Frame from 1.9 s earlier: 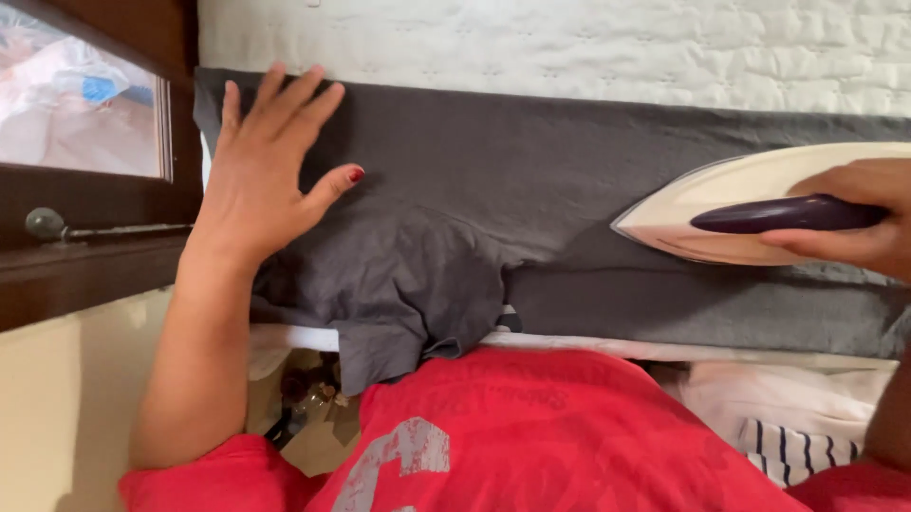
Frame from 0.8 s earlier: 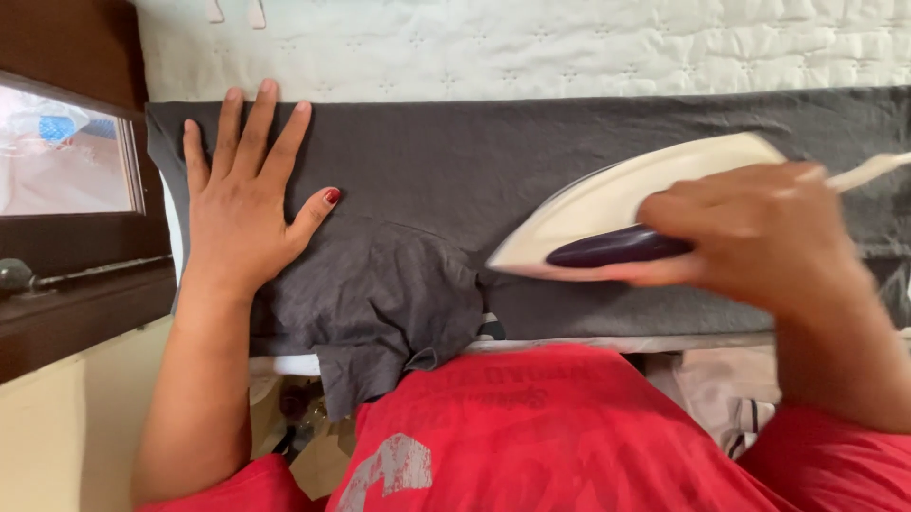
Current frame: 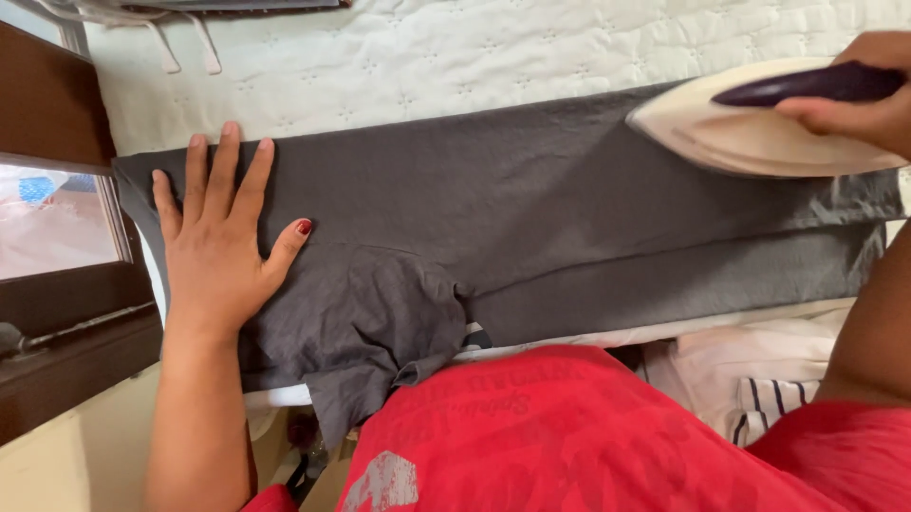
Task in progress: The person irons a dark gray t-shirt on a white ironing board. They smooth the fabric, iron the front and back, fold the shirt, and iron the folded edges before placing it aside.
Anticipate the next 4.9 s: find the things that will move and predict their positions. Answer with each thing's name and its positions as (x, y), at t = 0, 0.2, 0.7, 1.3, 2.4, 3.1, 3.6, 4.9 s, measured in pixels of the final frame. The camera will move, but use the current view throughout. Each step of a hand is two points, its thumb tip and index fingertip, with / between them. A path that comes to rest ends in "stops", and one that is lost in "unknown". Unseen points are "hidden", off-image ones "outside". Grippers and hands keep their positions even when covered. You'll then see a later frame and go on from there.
white and purple clothes iron: (776, 118) (709, 135) (592, 122) (558, 158) (588, 181) (689, 206) (892, 228) (800, 129)
left hand: (306, 220)/(268, 144) (303, 220)/(266, 144) (303, 224)/(264, 146) (299, 227)/(260, 149) (298, 225)/(244, 145) (302, 230)/(252, 148) (420, 245)/(401, 142) (480, 252)/(517, 171)
right hand: (780, 105)/(826, 95) (709, 140)/(771, 119) (559, 109)/(664, 92) (524, 184)/(623, 147) (562, 181)/(638, 173) (662, 250)/(746, 226) outside (811, 131)/(859, 112)

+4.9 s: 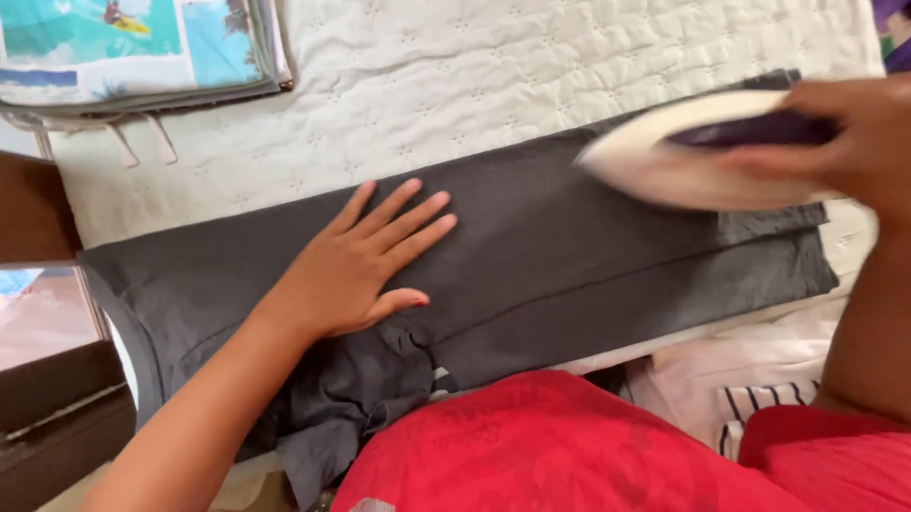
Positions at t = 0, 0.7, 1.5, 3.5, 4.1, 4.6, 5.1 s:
white and purple clothes iron: (719, 149) (742, 95) (713, 190) hidden hidden hidden hidden
dark gray t-shirt: (491, 263) (491, 263) (491, 263) (491, 263) (420, 249) (425, 262) (412, 269)
left hand: (430, 298)/(454, 220) (355, 285)/(370, 215) (231, 284)/(217, 215) (244, 460)/(269, 395) (245, 469)/(288, 450) (208, 300)/(207, 265) (184, 304)/(175, 269)
right hand: (727, 151)/(767, 130) (726, 96)/(804, 77) (713, 171)/(766, 171) (606, 192)/(607, 203) (376, 405)/(376, 391) (353, 225)/(346, 180) (360, 235)/(321, 195)

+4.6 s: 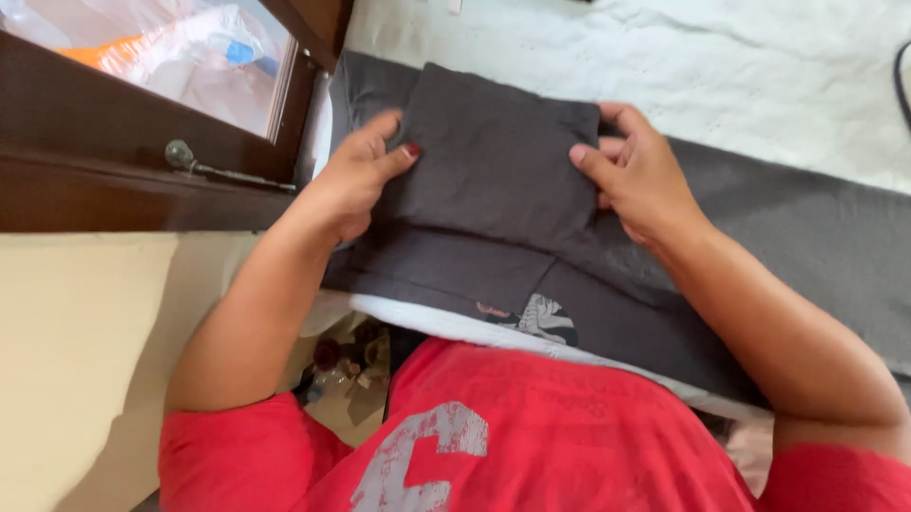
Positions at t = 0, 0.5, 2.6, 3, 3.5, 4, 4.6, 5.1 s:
white and purple clothes iron: hidden hidden (517, 194) (497, 131) (492, 147) (481, 196) (515, 203) (503, 217)
dark gray t-shirt: (569, 228) (566, 224) (554, 238) (554, 238) (554, 238) (547, 266) (551, 281) (560, 293)
left hand: (414, 146)/(428, 117) (402, 138)/(407, 105) (388, 213)/(365, 230) (378, 216)/(361, 235) (365, 224)/(356, 239) (319, 216)/(322, 234) (268, 216)/(310, 217) (275, 224)/(307, 223)
right hand: (572, 150)/(586, 108) (580, 161)/(577, 105) (508, 193)/(487, 140) (478, 101)/(467, 48) (467, 129)/(454, 76) (474, 205)/(441, 165) (504, 236)/(463, 211) (492, 260)/(451, 223)

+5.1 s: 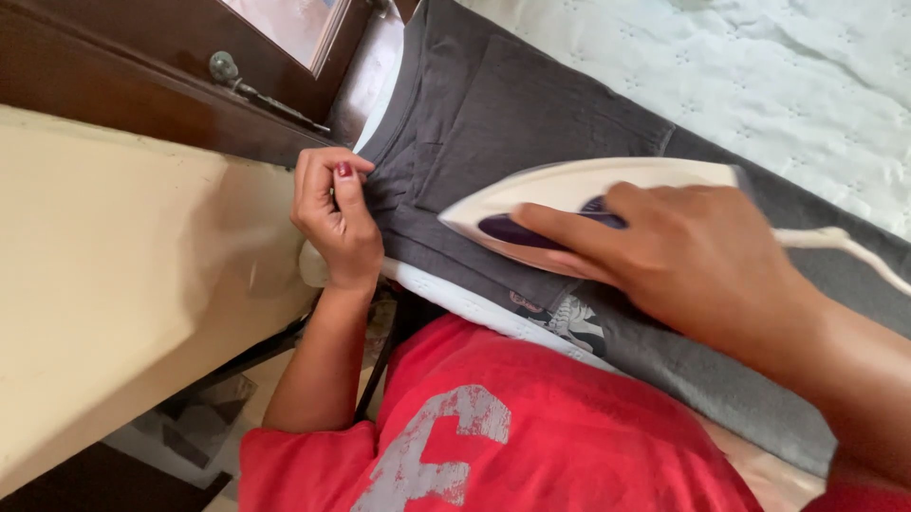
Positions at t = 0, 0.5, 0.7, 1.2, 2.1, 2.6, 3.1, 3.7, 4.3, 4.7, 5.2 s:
white and purple clothes iron: (584, 213) (595, 198) (533, 177) (567, 161) (581, 114) (585, 123) (609, 90) (776, 310) (781, 234) (901, 319) (851, 313)
dark gray t-shirt: (591, 299) (621, 240) stops
left hand: (338, 169)/(367, 175) (386, 207)/(378, 173) (401, 203)/(382, 164) (414, 204)/(395, 133) (413, 207)/(438, 155) (411, 205)/(428, 178) (413, 208)/(426, 183) (471, 154)/(493, 95) (554, 121)/(560, 37) (559, 118)/(573, 34) (563, 116)/(572, 31)
right hand: (560, 256)/(526, 208) (603, 223)/(573, 160) (511, 199)/(496, 143) (552, 152)/(549, 96) (564, 99)/(543, 51) (569, 108)/(551, 60) (603, 82)/(584, 18) (824, 345)/(782, 302) (777, 208)/(825, 164) (900, 347)/outside (784, 362)/(821, 302)

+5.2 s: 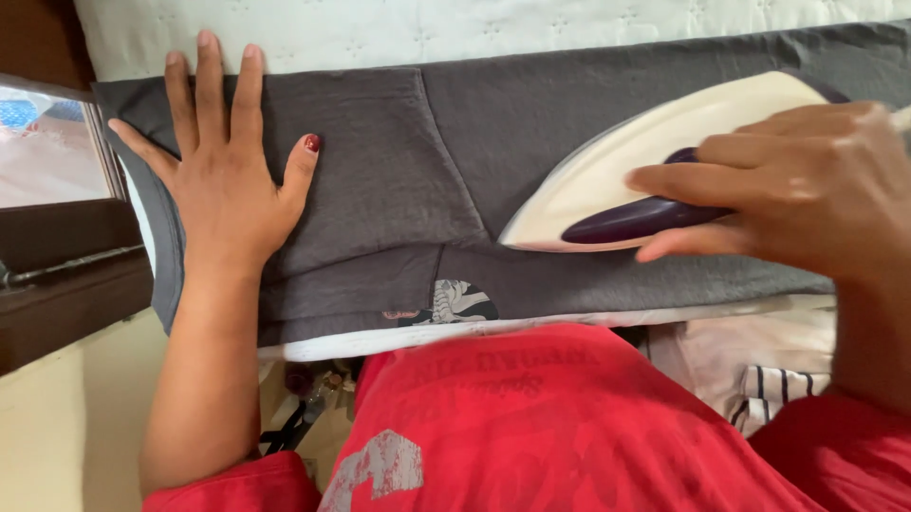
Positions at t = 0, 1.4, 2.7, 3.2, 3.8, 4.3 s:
white and purple clothes iron: (669, 171) (715, 270) hidden outside outside outside
left hand: (312, 132)/(252, 48) (319, 135)/(259, 52) (324, 136)/(269, 54) (327, 141)/(273, 56) stops
right hand: (637, 252)/(641, 173) (670, 355)/(735, 315) unknown

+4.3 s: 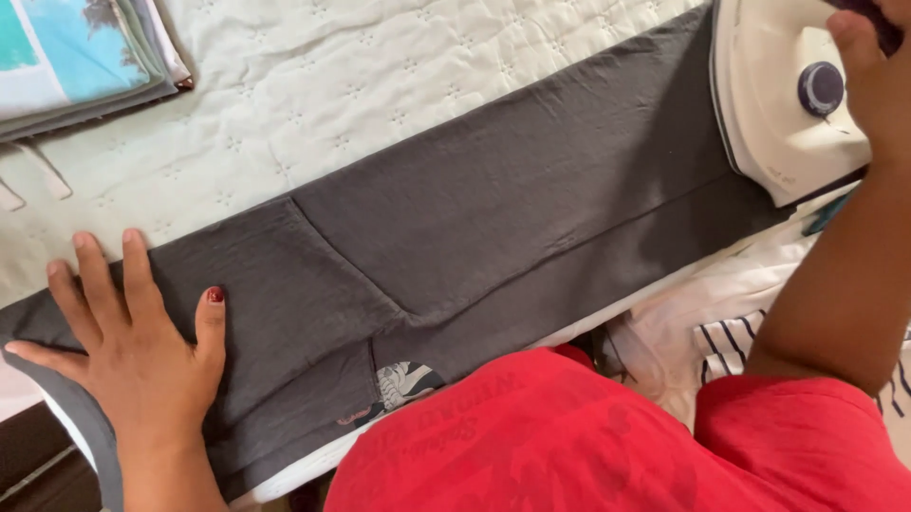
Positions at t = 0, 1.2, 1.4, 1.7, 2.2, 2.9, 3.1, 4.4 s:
white and purple clothes iron: (797, 92) (757, 103) (749, 104) (735, 112) (812, 149) (701, 219) (716, 238) outside
right hand: (844, 13)/outside (795, 43)/(807, 7) (784, 56)/(786, 17) (771, 45)/(784, 46) (869, 85)/(881, 58) (713, 222)/(740, 232) (728, 244)/(751, 256) (748, 5)/(757, 6)

